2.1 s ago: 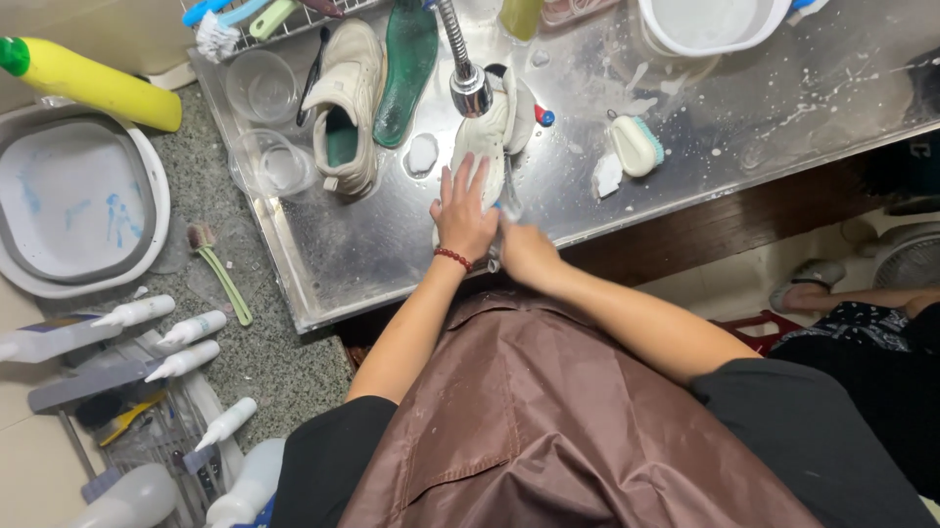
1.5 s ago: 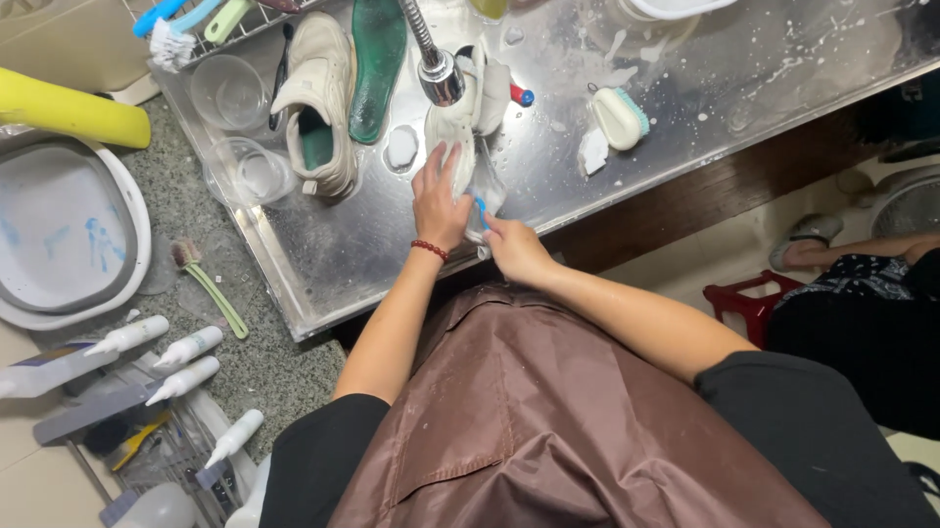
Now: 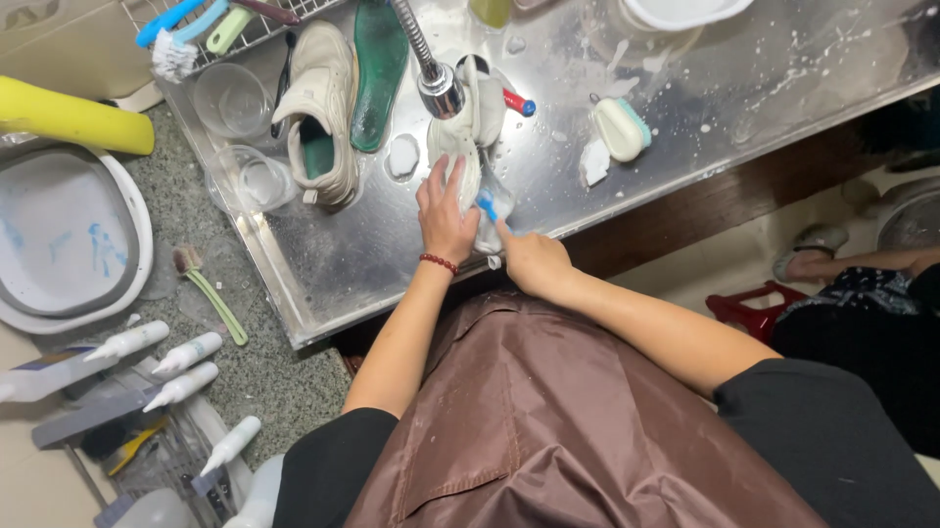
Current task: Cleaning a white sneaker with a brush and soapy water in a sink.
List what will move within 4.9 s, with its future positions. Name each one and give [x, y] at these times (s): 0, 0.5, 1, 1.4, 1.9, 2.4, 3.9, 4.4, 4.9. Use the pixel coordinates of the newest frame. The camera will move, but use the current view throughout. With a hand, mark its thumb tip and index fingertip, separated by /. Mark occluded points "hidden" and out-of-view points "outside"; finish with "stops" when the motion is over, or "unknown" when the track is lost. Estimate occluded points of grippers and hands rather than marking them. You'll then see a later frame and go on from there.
white sneaker: [467, 154] [447, 169] [461, 167] [467, 144] [432, 97] [432, 98] [493, 118] [504, 136] [529, 122]
blue toothbrush-style brush: [489, 210] [566, 163] [575, 170] stops
left hand: [472, 212]/[462, 158] [423, 198]/[424, 173] [437, 206]/[430, 167] [447, 178]/[433, 140] [461, 140]/[439, 106] [471, 157]/[451, 127] [475, 129]/[458, 121] [448, 125]/[470, 107] [455, 120]/[459, 78]
right hand: [513, 242]/[497, 205] [583, 194]/[582, 174] outside [440, 20]/outside [470, 111]/[473, 119] [477, 105]/[466, 112] [536, 152]/[514, 130] [536, 187]/[536, 174] [563, 187]/[568, 154]

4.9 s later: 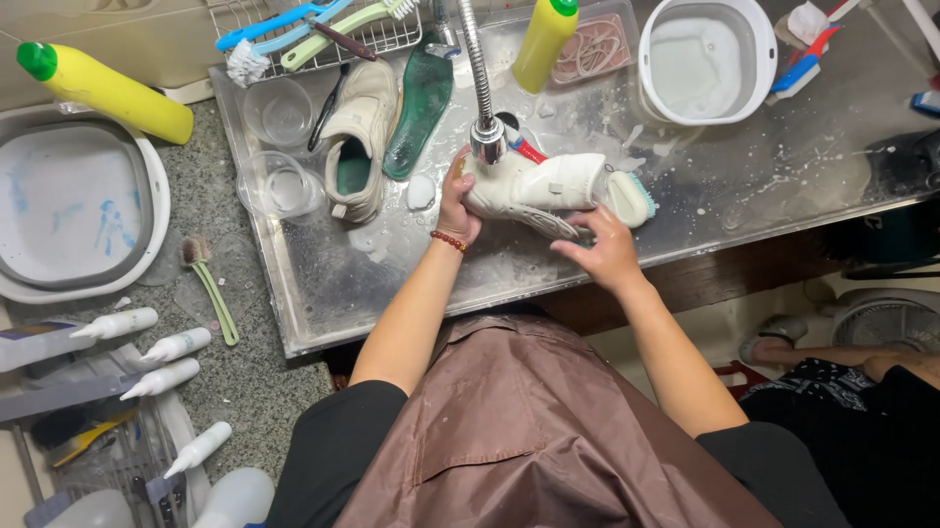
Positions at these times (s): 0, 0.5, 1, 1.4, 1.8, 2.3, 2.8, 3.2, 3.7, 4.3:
white sneaker: [532, 191] [454, 196] [461, 198] [492, 200] [494, 192] [496, 202] [564, 181] [531, 170] [457, 189] [477, 190]
left hand: [466, 179]/[473, 144] [405, 227]/[390, 176] [439, 240]/[406, 196] [460, 233]/[435, 187] [447, 223]/[430, 175] [432, 220]/[430, 172] [503, 164]/[513, 134] [438, 161]/[462, 137] [366, 188]/[374, 167] [458, 198]/[465, 191]
right hand: [555, 252]/[563, 223] [504, 173]/[490, 167] [503, 169]/[495, 163] [542, 175]/[525, 163] [554, 172]/[532, 155] [554, 210]/[545, 179] [639, 171]/[644, 161] [630, 165]/[608, 157] [547, 162]/[522, 163] [477, 172]/[491, 174]

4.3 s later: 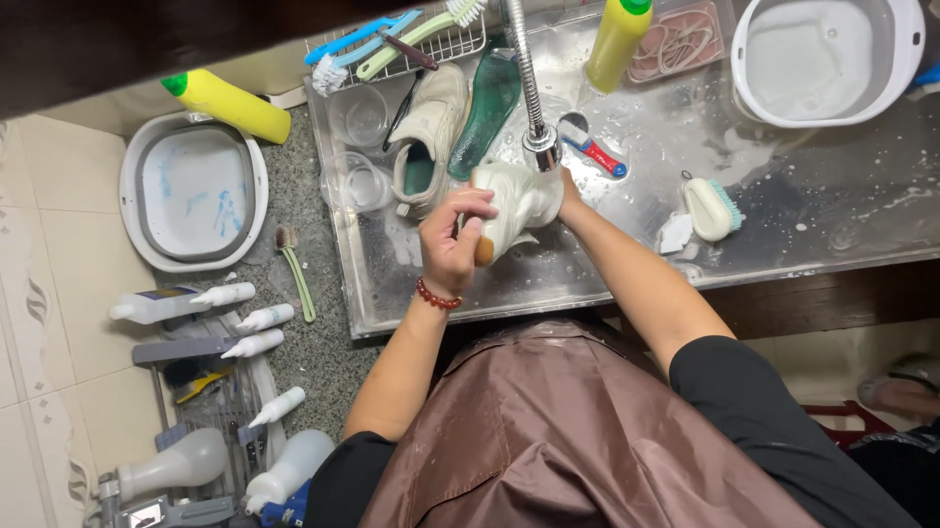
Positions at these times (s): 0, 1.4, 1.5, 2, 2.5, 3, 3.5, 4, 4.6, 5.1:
white sneaker: [514, 205] [473, 193] [477, 182] [529, 187] [526, 193] [548, 232] [563, 238] [556, 246] [562, 237] [532, 225]
left hand: [477, 221]/[486, 214] [450, 224]/[408, 190] [480, 226]/[411, 195] [508, 242]/[530, 213] [473, 237]/[488, 230] [518, 186]/[516, 194] [540, 192]/[539, 165] [540, 194]/[521, 166] [529, 173]/[506, 139] [513, 191]/[467, 166]
right hand: [525, 183]/[540, 185] [528, 199]/[524, 184] [542, 199]/[535, 183] [568, 219]/[575, 193] [586, 227]/[580, 195] [566, 232]/[581, 236] [554, 155]/[546, 167] [545, 148]/[538, 158] [546, 146]/[539, 154] [537, 164]/[543, 109]

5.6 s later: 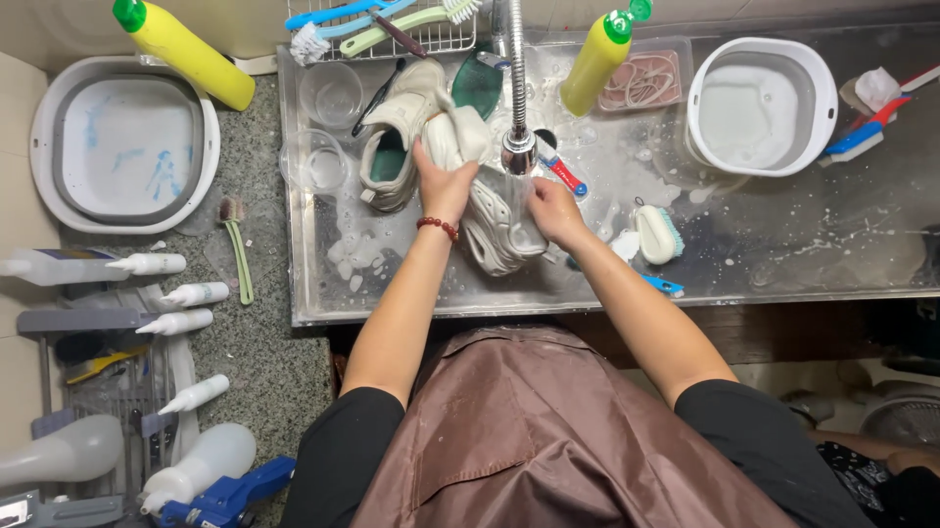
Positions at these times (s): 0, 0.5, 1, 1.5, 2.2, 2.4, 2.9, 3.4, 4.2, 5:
white sneaker: [485, 198] [491, 195] [505, 203] [511, 200] [503, 194] [503, 194] [498, 192] [495, 187] [491, 200] [495, 204]
left hand: [474, 161]/[414, 135] [500, 145]/[444, 74] [490, 159]/[465, 116] [479, 174]/[513, 182] [469, 167]/[498, 167] [467, 172]/[484, 170] [455, 171]/[480, 165] [453, 166]/[477, 158] [455, 184]/[486, 171] [462, 192]/[483, 184]
right hand: [526, 194]/[522, 192] [491, 178]/[472, 180] [531, 151]/[526, 162] [540, 109]/[533, 121] [476, 209]/[470, 190] [462, 196]/[456, 178] [483, 162]/[477, 146] [489, 146]/[477, 135] [492, 136]/[455, 154] [486, 133]/[462, 139]

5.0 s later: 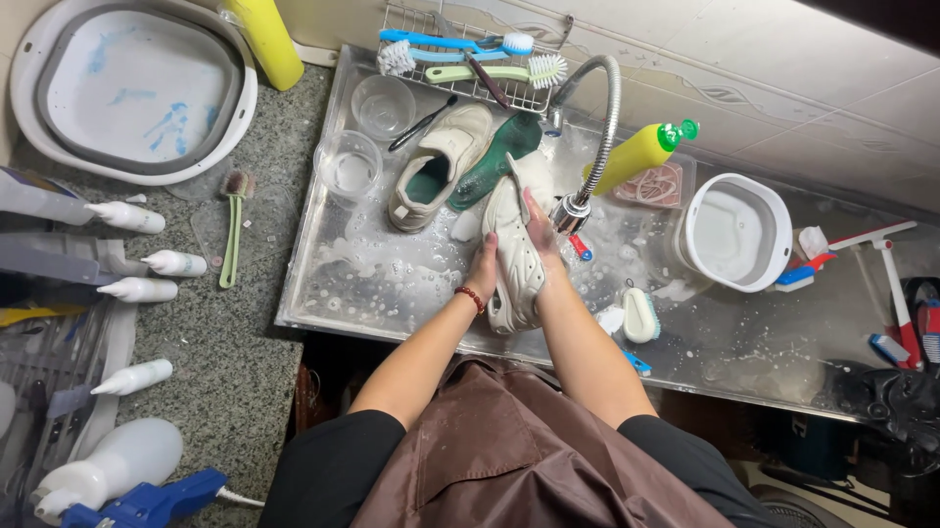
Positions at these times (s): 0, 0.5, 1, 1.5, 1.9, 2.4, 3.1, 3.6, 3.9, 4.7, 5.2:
white sneaker: [514, 252] [500, 221] [510, 227] [507, 205] [510, 207] [511, 205] [502, 208] [519, 238] [559, 238] [556, 274] [577, 283]
left hand: [490, 233]/[500, 231] [472, 201]/[472, 226] [485, 203]/[484, 211] [483, 204]/[486, 189] [499, 201]/[492, 171] [510, 199]/[499, 161] [481, 183]/[485, 188] [508, 206]/[510, 220] [538, 253]/[541, 203] [528, 258]/[532, 244] [538, 263]/[538, 255]
right hand: [527, 188]/[501, 186] [502, 241]/[492, 231] [493, 240]/[476, 222] [532, 227]/[541, 218] [501, 277]/[499, 259] [502, 283]/[503, 282] [511, 260]/[510, 246] [540, 256]/[532, 239] [555, 258]/[547, 249] [626, 233]/[611, 229] [646, 246]/[650, 249]

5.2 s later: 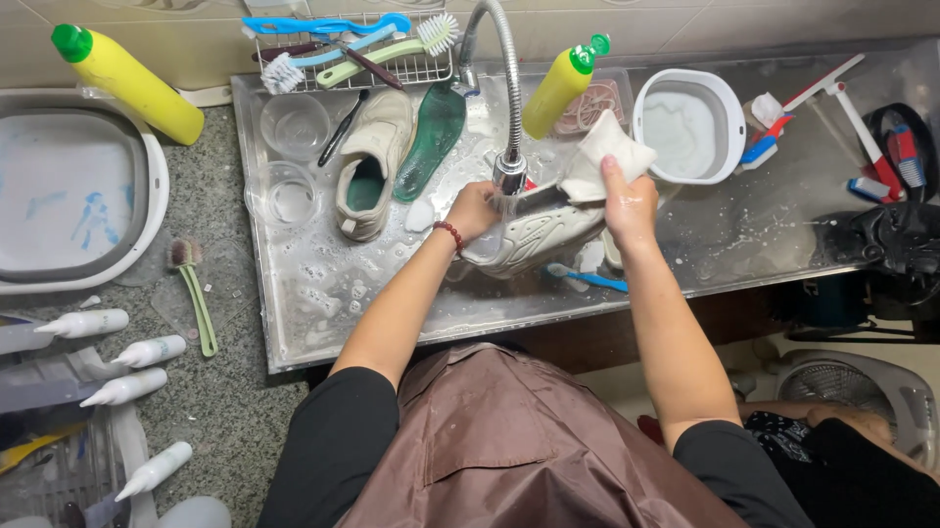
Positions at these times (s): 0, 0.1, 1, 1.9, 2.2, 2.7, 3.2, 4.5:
white sneaker: [551, 220] [548, 222] [514, 246] [554, 222] [554, 214] [553, 207] [541, 213] [552, 234]
left hand: [508, 213]/[505, 205] [511, 208]/[510, 199] [507, 221]/[507, 217] [505, 197]/[510, 187] [494, 211]/[487, 206] [482, 197]/[474, 205] [483, 174]/[496, 173] [470, 201]/[479, 168]
right hand: [605, 161]/[612, 161] [610, 166]/[607, 169] [564, 195]/[560, 202] [617, 175]/[608, 182] [613, 174]/[608, 182] [585, 186]/[595, 175] [532, 246]/[552, 223] [640, 252]/[622, 234]

